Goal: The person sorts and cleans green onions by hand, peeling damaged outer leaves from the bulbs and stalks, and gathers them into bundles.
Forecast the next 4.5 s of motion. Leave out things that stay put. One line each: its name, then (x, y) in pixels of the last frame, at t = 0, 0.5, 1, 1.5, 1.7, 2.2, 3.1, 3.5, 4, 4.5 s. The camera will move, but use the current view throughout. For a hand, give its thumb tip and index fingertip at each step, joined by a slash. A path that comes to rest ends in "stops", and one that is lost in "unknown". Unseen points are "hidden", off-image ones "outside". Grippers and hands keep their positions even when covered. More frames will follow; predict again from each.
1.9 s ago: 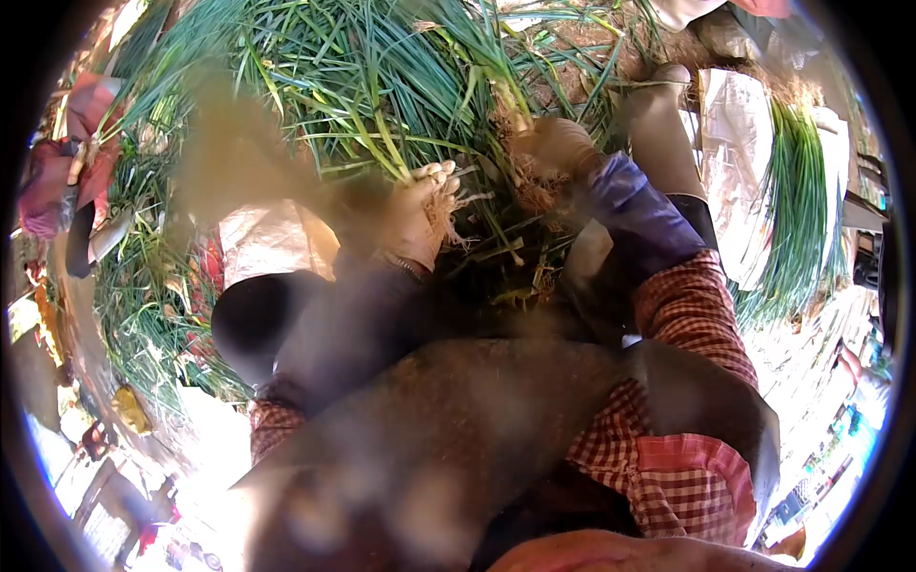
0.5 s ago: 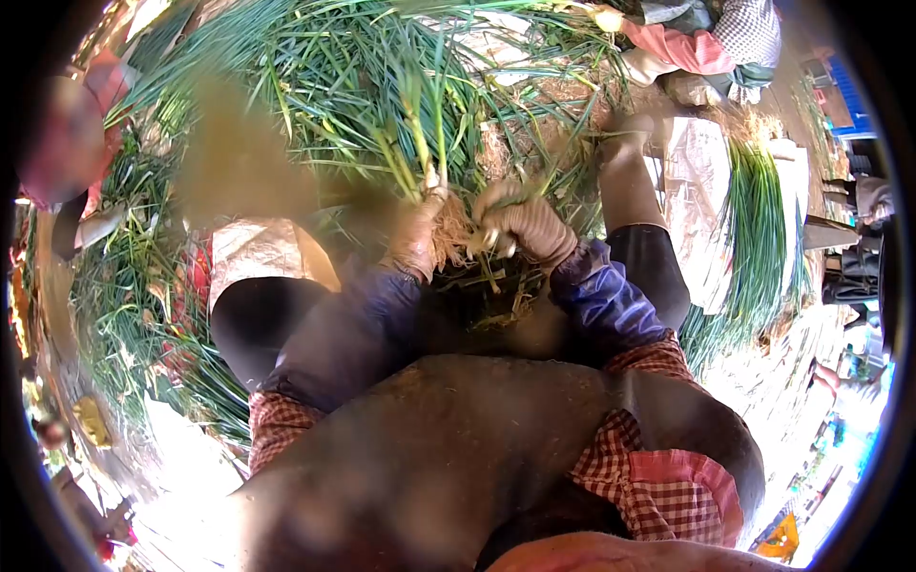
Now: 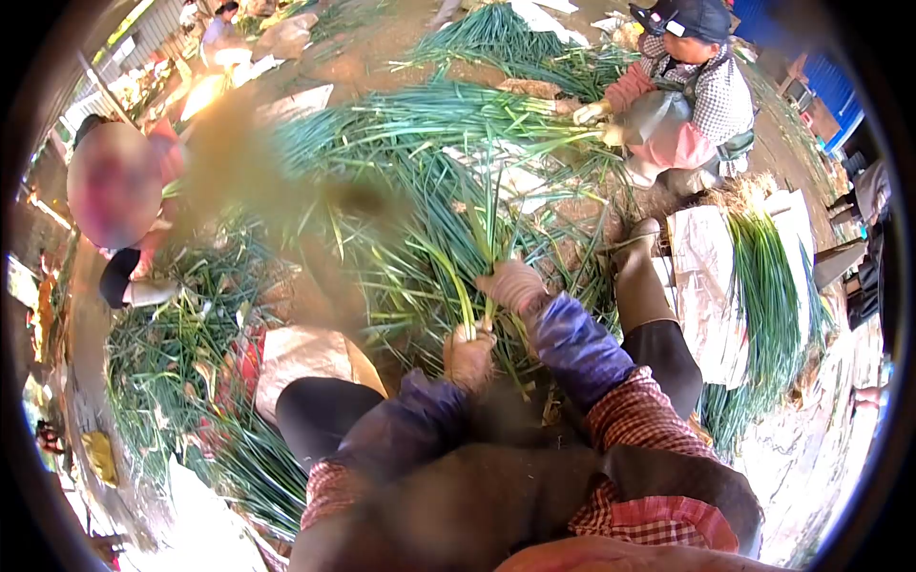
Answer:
bunch of green onions: (461, 286) (465, 300) (477, 294) (478, 311) (469, 308) (452, 302) (426, 322) (436, 324) (452, 323) (451, 322)
left hand: (487, 333)/(487, 323) (492, 329)/(491, 329) (490, 329)/(496, 319) (496, 334)/(503, 333) (488, 323)/(492, 325) (453, 310)/(467, 301) (464, 345)/(461, 334) (472, 341)/(470, 336) (479, 351)/(474, 345) (477, 355)/(470, 350)
right hand: (480, 280)/(500, 283) (480, 286)/(488, 276) (518, 305)/(514, 301) (486, 319)/(481, 314) (479, 325)/(482, 319) (499, 328)/(495, 333) (593, 242)/(604, 237) (514, 311)/(507, 314) (474, 331)/(466, 331) (518, 283)/(516, 284)

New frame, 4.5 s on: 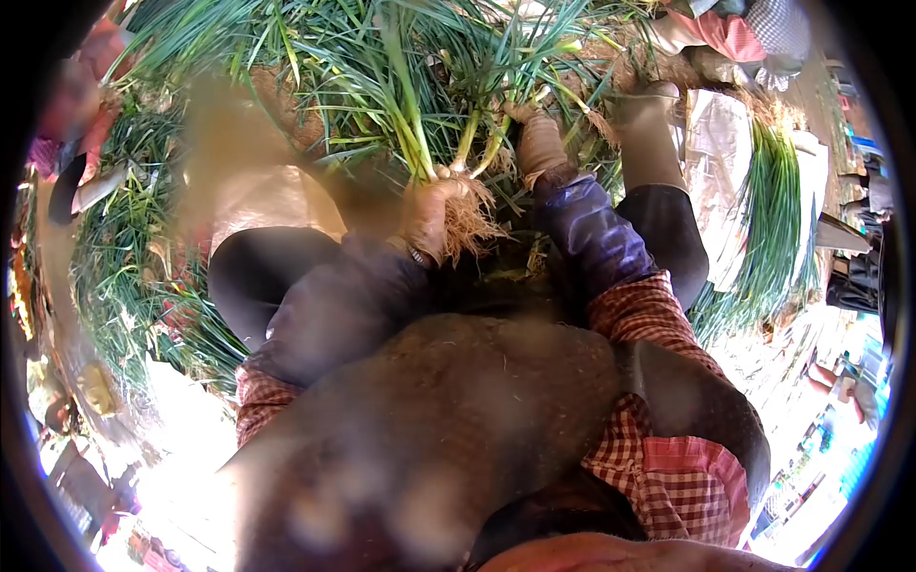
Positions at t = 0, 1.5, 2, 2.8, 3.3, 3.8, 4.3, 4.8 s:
bunch of green onions: (426, 146) (440, 144) (428, 132) (426, 148) (427, 149) (441, 149) (449, 147) (443, 120)
left hand: (457, 186)/(448, 179) (465, 167)/(470, 160) (446, 159)/(458, 153) (454, 162)/(465, 167) (463, 169)/(476, 161) (472, 184)/(480, 175) (472, 183)/(485, 172) (473, 163)/(487, 142)
right hand: (512, 109)/(509, 110) (469, 148)/(475, 126) (547, 160)/(557, 162) (481, 165)/(475, 154) (495, 239)/(491, 234) (497, 217)/(494, 216) (544, 198)/(543, 184) (581, 170)/(582, 168)

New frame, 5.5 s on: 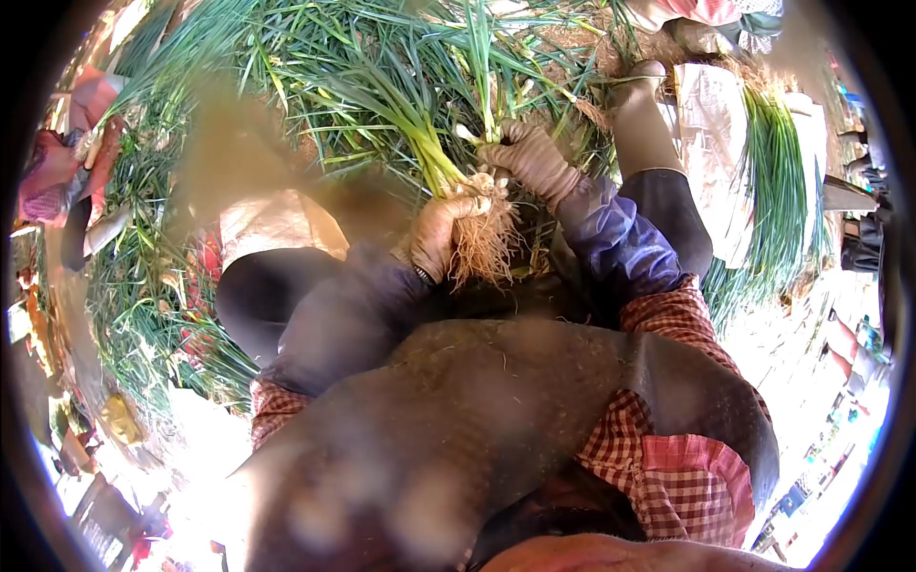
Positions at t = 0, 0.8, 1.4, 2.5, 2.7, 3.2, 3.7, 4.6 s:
bunch of green onions: (435, 160) (409, 150) (407, 149) (395, 160) (389, 152) (410, 153) (418, 151) (381, 102)
left hand: (473, 200)/(483, 174) (457, 180)/(462, 166) (443, 167)/(457, 161) (433, 173)/(435, 177) (432, 168)/(429, 161) (455, 177)/(460, 169) (442, 172)/(452, 158) (418, 147)/(428, 114)
right hand: (481, 151)/(486, 149) (482, 85)/(487, 81) (460, 150)/(470, 177) (502, 106)/(494, 101) (533, 92)/(523, 90) (475, 131)/(470, 135) (488, 106)/(482, 113) (571, 100)/(572, 83)

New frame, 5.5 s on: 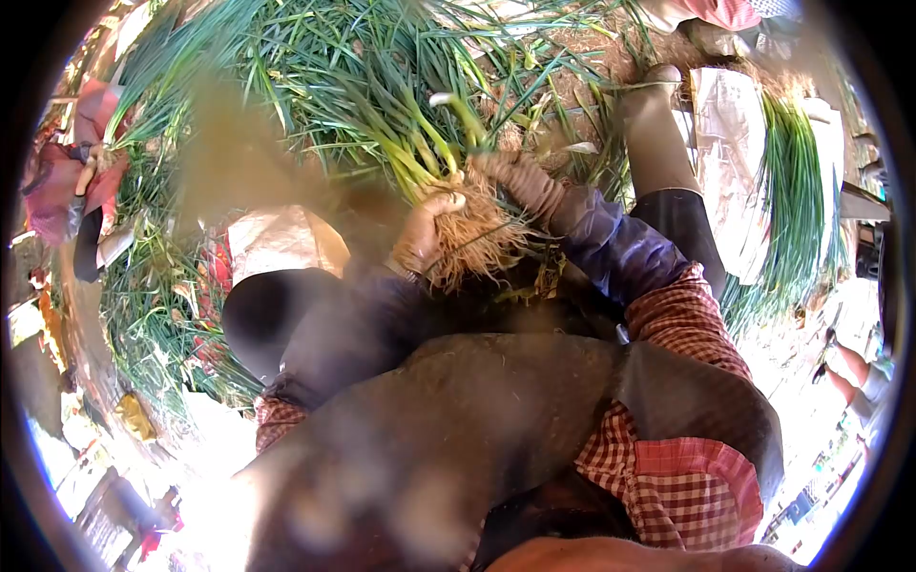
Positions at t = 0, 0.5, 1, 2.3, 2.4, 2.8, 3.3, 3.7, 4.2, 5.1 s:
bunch of green onions: (421, 160) (418, 169) (433, 149) (429, 184) (466, 227) (439, 162) (459, 156) (472, 161) (481, 163) (479, 189)
left hand: (451, 196)/(463, 182) (447, 200)/(462, 193) (454, 204)/(472, 202) (470, 215)/(500, 198) (469, 216)/(497, 199) (436, 200)/(463, 177) (539, 191)/(562, 185) (525, 192)/(553, 180) (536, 203)/(561, 189) (477, 241)/(517, 211)
right hand: (484, 155)/(474, 160) (479, 149)/(465, 156) (465, 134)/(454, 135) (487, 191)/(478, 179) (480, 195)/(471, 183) (520, 229)/(512, 217) (476, 155)/(471, 157) (559, 241)/(557, 240) (527, 273)/(523, 269) (514, 302)/(508, 297)

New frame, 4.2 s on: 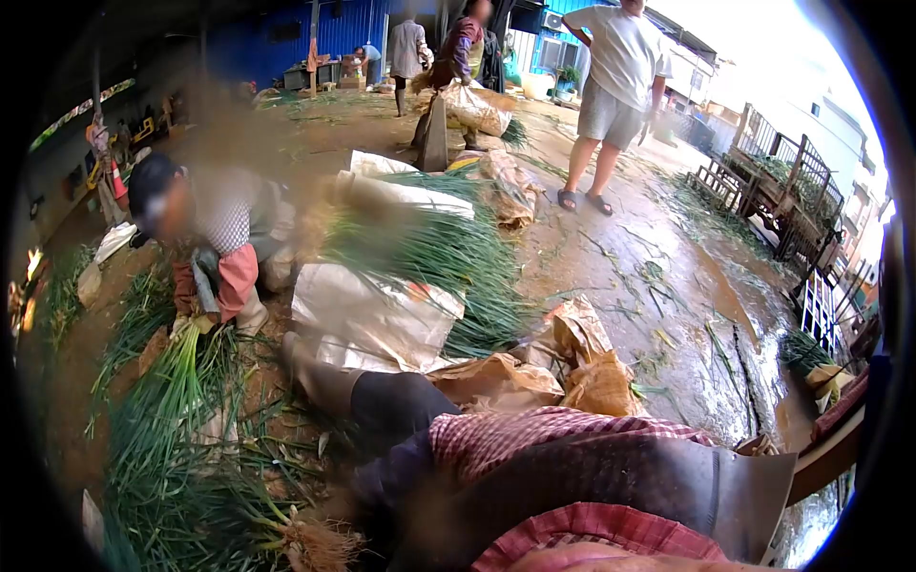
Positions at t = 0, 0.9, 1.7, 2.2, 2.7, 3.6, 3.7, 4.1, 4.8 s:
bunch of green onions: (269, 532) (282, 540) outside outside (262, 568) outside outside (271, 570) (279, 561)
left hand: (298, 518)/(304, 496) (308, 555)/(307, 526) outside/(272, 548) (284, 547)/(276, 525) (271, 561)/(261, 544) (298, 571)/(286, 553) (298, 571)/(287, 552) (295, 564)/(292, 541) (313, 559)/(313, 546)
right hand: (359, 532)/(360, 532) (378, 546)/(379, 547) (341, 501)/(325, 500) (171, 432)/(139, 412) (350, 490)/(338, 492) (338, 496)/(336, 489) (317, 486)/(323, 481) (274, 499)/(273, 504) (303, 538)/(304, 538)

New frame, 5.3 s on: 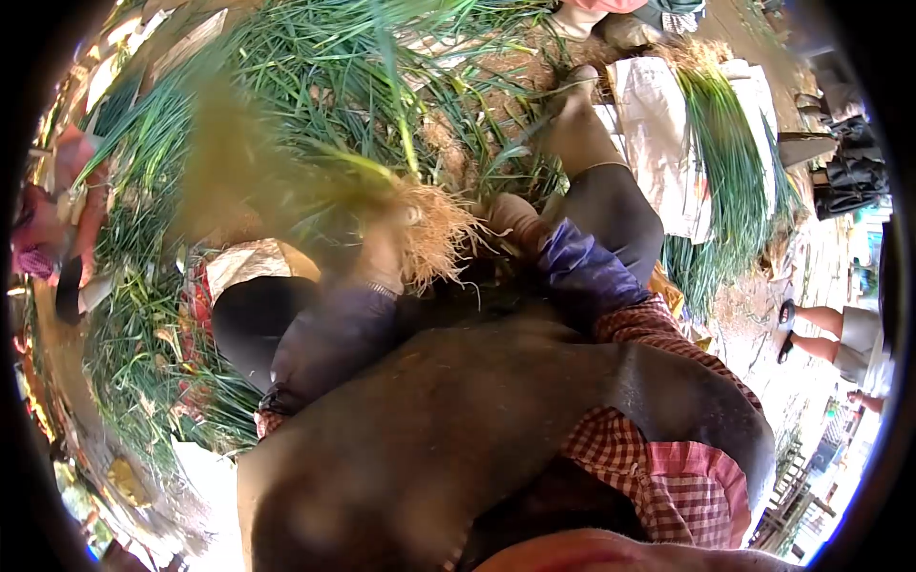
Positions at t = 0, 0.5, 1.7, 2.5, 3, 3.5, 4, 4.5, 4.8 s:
bunch of green onions: (372, 183) (395, 185) (376, 187) (348, 174) (379, 178) (386, 175) (390, 193) (386, 182) (382, 192)
left hand: (398, 212)/(403, 192) (417, 223)/(432, 210) (415, 213)/(432, 203) (371, 211)/(375, 180) (407, 212)/(424, 193) (407, 217)/(431, 198) (411, 221)/(444, 216) (402, 211)/(439, 205) (407, 217)/(428, 202)
right hand: (457, 205)/(466, 206) (458, 126)/(442, 127) (409, 180)/(395, 172) (473, 100)/(487, 99) (437, 167)/(425, 180) (436, 145)/(432, 154) (426, 168)/(419, 171) (433, 178)/(423, 171) (461, 168)/(454, 160)

